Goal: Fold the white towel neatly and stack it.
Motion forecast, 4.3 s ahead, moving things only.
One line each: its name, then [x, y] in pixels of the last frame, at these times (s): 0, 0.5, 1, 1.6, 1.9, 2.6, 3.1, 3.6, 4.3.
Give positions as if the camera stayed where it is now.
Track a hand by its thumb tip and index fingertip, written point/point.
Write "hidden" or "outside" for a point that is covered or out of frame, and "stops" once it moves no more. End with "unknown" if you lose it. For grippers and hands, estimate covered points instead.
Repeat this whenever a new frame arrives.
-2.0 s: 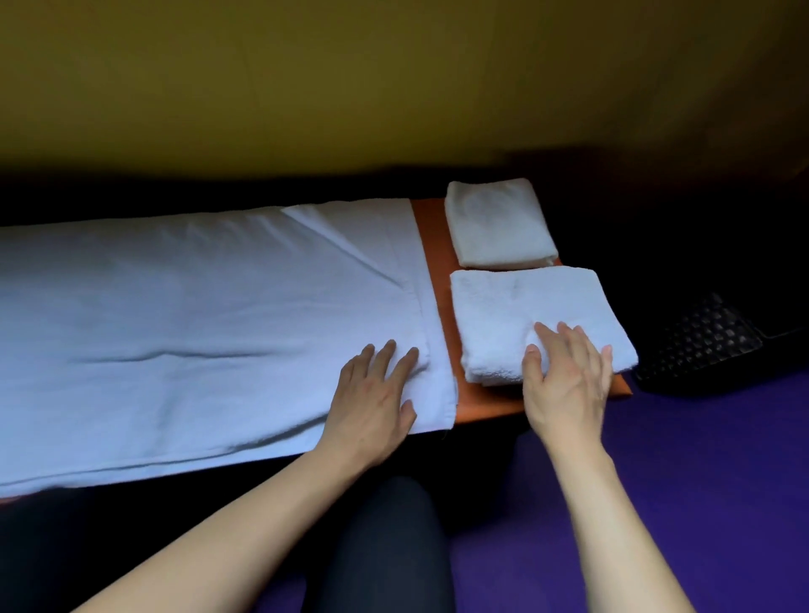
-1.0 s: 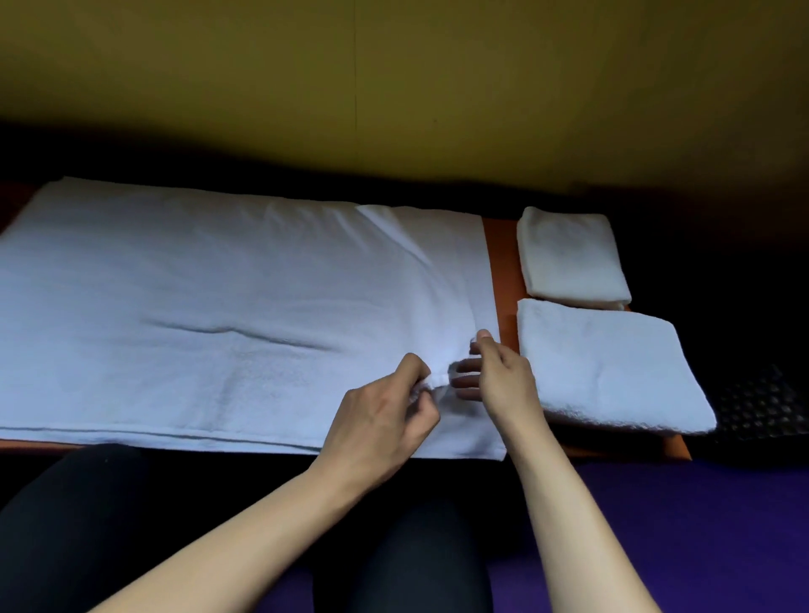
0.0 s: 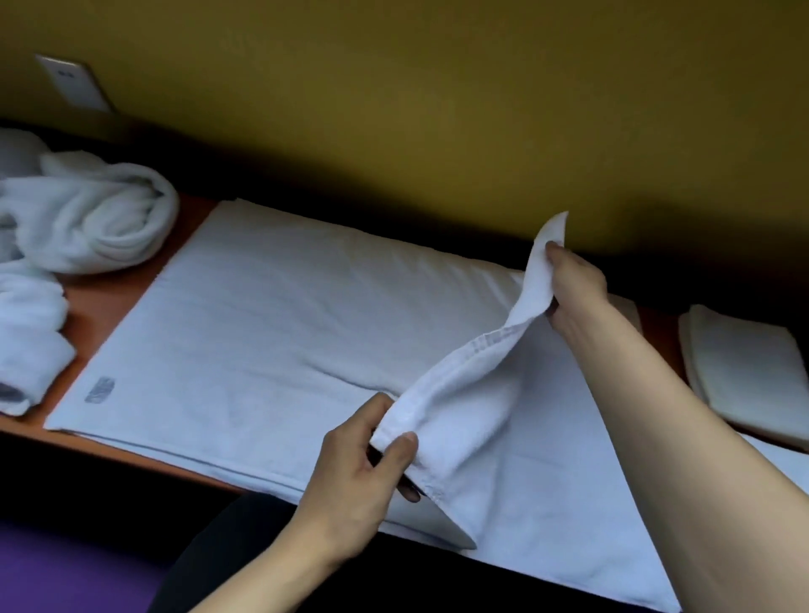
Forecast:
white terry towel: [335, 367] [305, 369] [273, 361] [264, 347] [272, 345] [244, 442] [257, 437] [297, 384] [306, 375]
left hand: [420, 436]/[414, 443] [131, 394]/[148, 421] [54, 394]/[72, 416] [116, 417]/[68, 401] [87, 398]/[75, 397] outside outside [130, 288]/[131, 303] [229, 402]/[237, 363]
right hand: [548, 245]/[545, 249] [314, 185]/[318, 187] [217, 179]/[221, 184] [356, 453]/[368, 479] [341, 478]/[350, 505] outside/[418, 586] [423, 523]/[432, 514] [419, 308]/[419, 322] [405, 390]/[423, 399]

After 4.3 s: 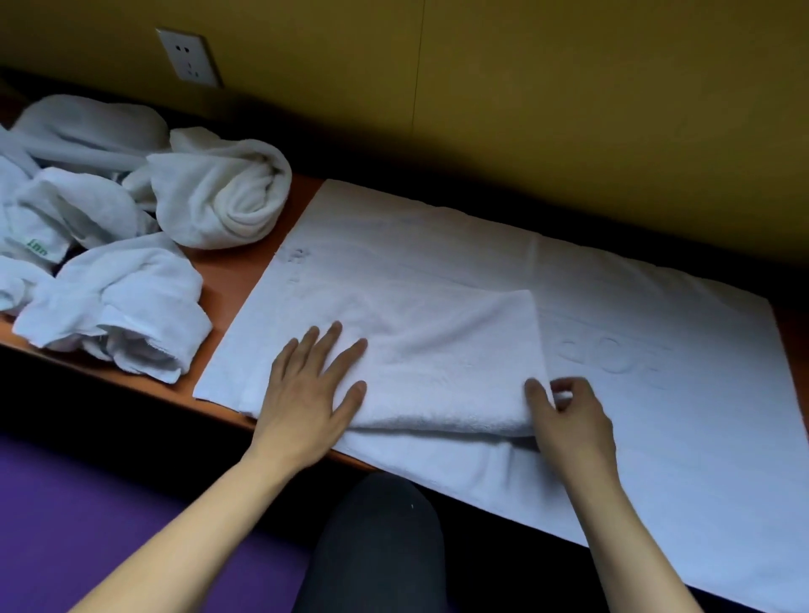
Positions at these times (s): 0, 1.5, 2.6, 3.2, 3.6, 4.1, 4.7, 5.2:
white terry towel: [417, 358] [344, 343] [562, 344] [802, 377] outside outside outside outside
left hand: [358, 382]/[358, 343] [283, 340]/[258, 354] [550, 364]/[540, 341] outside outside outside outside/[804, 445] [780, 609]/[784, 557]
right hand: [532, 379]/[546, 389] [396, 345]/[409, 342] [657, 341]/[653, 334] outside outside outside outside outside/[805, 394]

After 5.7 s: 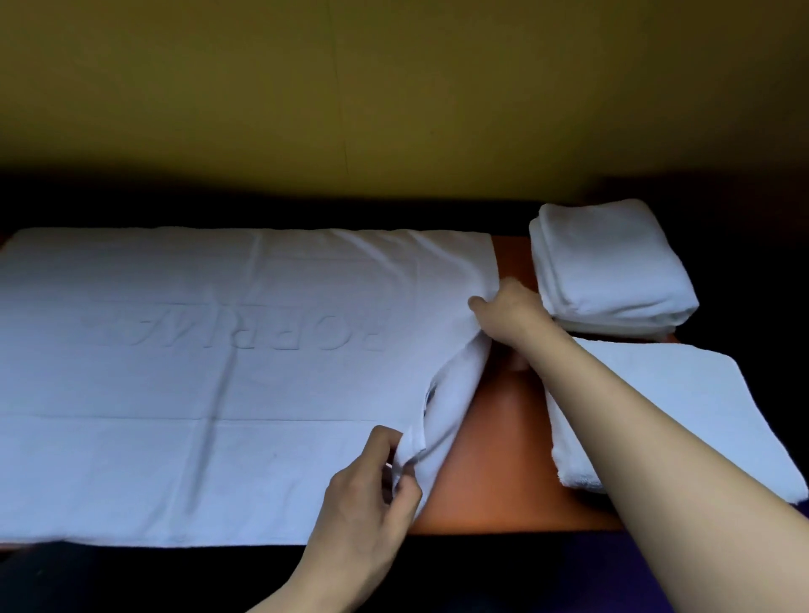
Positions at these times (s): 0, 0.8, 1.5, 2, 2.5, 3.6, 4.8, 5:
white towel with embossed lettering: [227, 379] [304, 375] [311, 365] [310, 363] [307, 370] [267, 404] [296, 381] [299, 379]
left hand: [415, 473]/[402, 472] [468, 481]/[489, 419] outside/[75, 455] outside outside outside outside [26, 288]/[35, 300]
right hand: [477, 295]/[503, 290] [535, 181]/[532, 195] [357, 146]/[347, 132] [87, 154]/[63, 155] [157, 351]/[156, 316] outside [321, 261]/[319, 283] [321, 256]/[327, 272]

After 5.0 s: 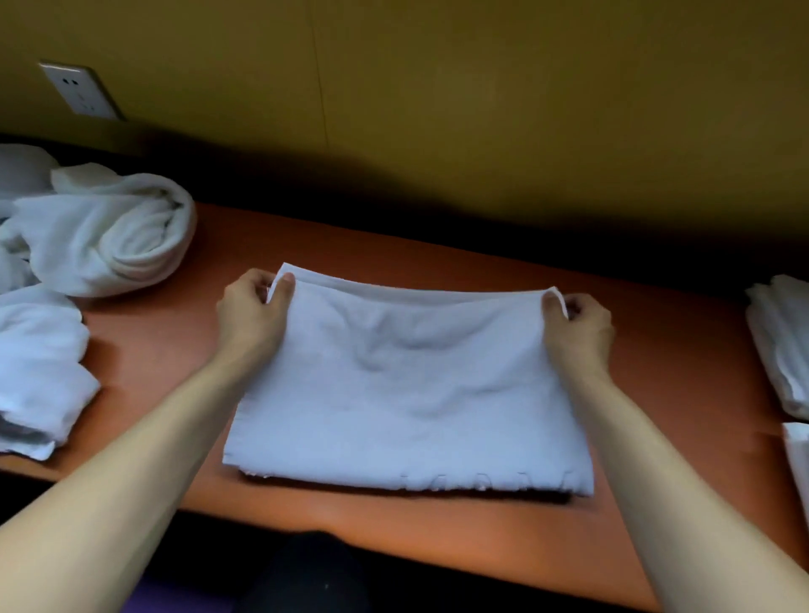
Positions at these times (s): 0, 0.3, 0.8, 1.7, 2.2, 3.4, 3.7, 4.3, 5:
white towel with embossed lettering: [411, 386] [411, 388] [410, 380] [370, 358] [372, 365] [495, 438] [545, 451] [768, 448] [782, 475]
left hand: [287, 274]/[283, 285] [386, 365]/[385, 330] [358, 402]/[353, 366] [210, 419]/[250, 391] [294, 409]/[294, 351] [536, 460]/[502, 450] [672, 512]/[635, 464] outside outside
right hand: [554, 291]/[550, 306] [550, 341]/[562, 338] [551, 424]/[552, 433] [252, 402]/[265, 397] [411, 392]/[431, 359] [620, 490]/[609, 470] [770, 563]/[741, 509] outside outside

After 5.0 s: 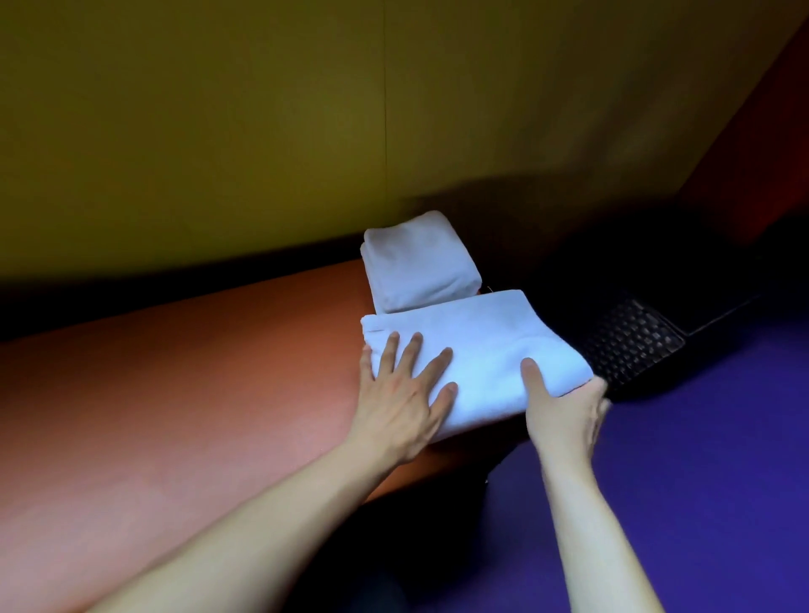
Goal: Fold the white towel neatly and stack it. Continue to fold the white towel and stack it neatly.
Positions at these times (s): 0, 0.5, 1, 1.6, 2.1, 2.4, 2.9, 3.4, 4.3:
white towel with embossed lettering: [478, 358] [464, 356] [474, 341] stops
left hand: [448, 385]/[445, 350] [446, 389]/[439, 350] [284, 447]/[292, 404] outside outside outside outside outside unknown
right hand: [527, 362]/[568, 377] [476, 380]/[484, 348] [341, 420]/[343, 368] outside outside outside outside outside [229, 398]/[235, 384]

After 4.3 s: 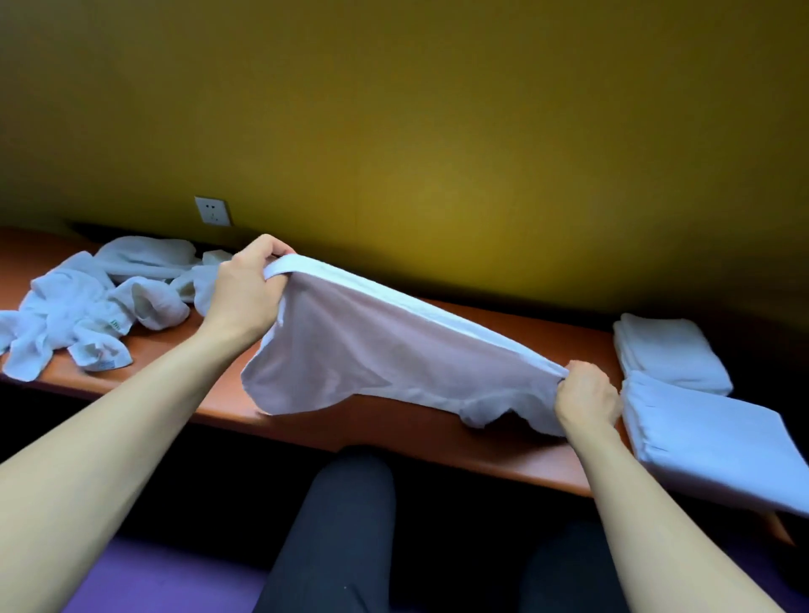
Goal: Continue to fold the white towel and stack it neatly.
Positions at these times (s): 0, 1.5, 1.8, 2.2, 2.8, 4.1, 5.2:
thin wrinkled white towel: [398, 348] [416, 387] [420, 381] [421, 383] [410, 376] [449, 374] [375, 372]
left hand: [278, 269]/[295, 263] [288, 281]/[291, 280] [314, 279]/[315, 279] [344, 309]/[336, 294] [516, 422]/[522, 401] [589, 397]/[571, 395] [303, 382]/[296, 402]
right hand: [579, 380]/[573, 374] [565, 325]/[562, 319] [558, 321]/[554, 316] [524, 344]/[537, 328] [548, 348]/[547, 339] [586, 314]/[596, 310] [363, 281]/[369, 266]

